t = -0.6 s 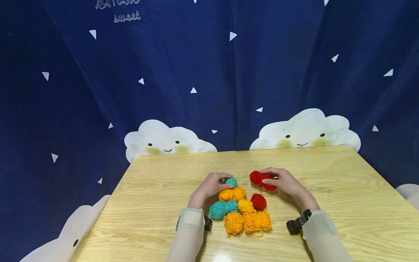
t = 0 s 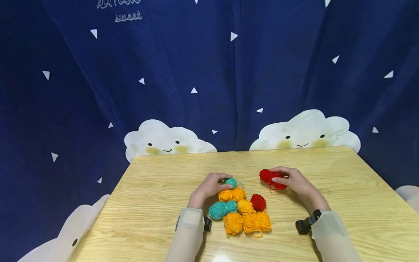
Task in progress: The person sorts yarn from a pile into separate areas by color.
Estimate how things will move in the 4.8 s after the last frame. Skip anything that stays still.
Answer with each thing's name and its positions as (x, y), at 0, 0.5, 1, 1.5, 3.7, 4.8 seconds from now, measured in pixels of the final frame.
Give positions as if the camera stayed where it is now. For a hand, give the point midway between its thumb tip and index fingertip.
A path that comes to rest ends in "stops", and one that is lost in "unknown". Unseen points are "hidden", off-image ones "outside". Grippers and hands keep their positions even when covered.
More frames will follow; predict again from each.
long red yarn skein: (273, 179) (282, 177) (292, 175) (301, 175) (320, 180) (320, 182)
right hand: (271, 175) (281, 172) (290, 171) (300, 170) (319, 175) (320, 177)

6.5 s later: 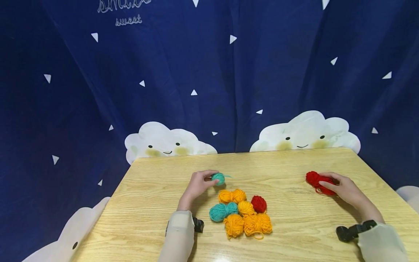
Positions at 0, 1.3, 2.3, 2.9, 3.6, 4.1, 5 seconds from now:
small teal yarn ball: (218, 179) (201, 178) (189, 179) (183, 179) (181, 181) stops
left hand: (221, 176) (203, 176) (191, 177) (185, 177) (182, 178) stops

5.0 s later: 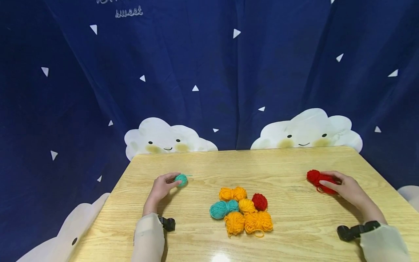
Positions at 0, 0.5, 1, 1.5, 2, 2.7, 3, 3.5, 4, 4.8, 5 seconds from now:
right hand: (323, 176) (327, 171) (323, 171) (316, 170) (307, 171) (295, 173) (286, 176) (273, 182) (265, 188) (258, 199) (257, 200)

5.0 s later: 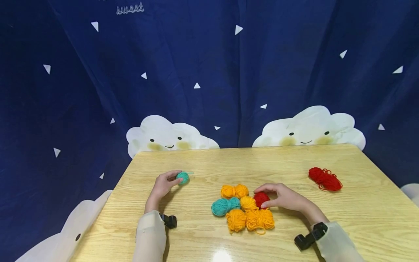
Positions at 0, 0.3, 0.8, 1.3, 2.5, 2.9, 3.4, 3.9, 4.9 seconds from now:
round red yarn ball: (261, 199) (261, 200) (262, 199) (262, 194) (271, 189) (274, 186) (280, 186) (286, 184) (302, 184)
right hand: (259, 198) (259, 200) (260, 197) (260, 192) (269, 186) (273, 183) (278, 182) (284, 182) (299, 181)

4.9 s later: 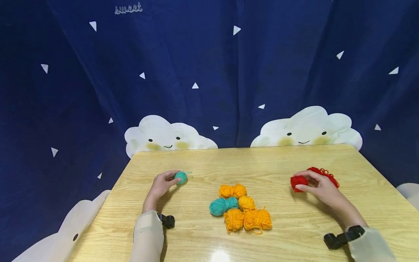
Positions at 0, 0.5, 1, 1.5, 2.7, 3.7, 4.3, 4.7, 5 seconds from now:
round red yarn ball: (299, 183) (309, 183) (315, 182) (318, 183) stops
right hand: (297, 180) (306, 179) (312, 179) (314, 181) stops

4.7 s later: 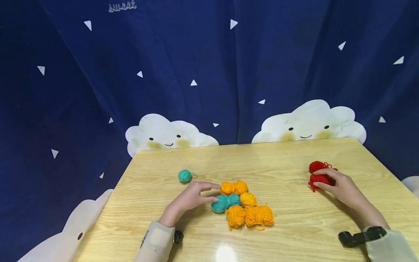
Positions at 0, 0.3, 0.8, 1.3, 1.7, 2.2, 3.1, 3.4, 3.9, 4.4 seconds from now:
long teal yarn skein: (225, 203) (225, 203) (226, 203) (226, 203) (225, 203) (224, 199) (219, 196) (214, 195) (208, 194) (198, 193)
left hand: (221, 193) (224, 199) (227, 203) (228, 203) (225, 201) (224, 196) (218, 193) (214, 193) (208, 192) (198, 191)

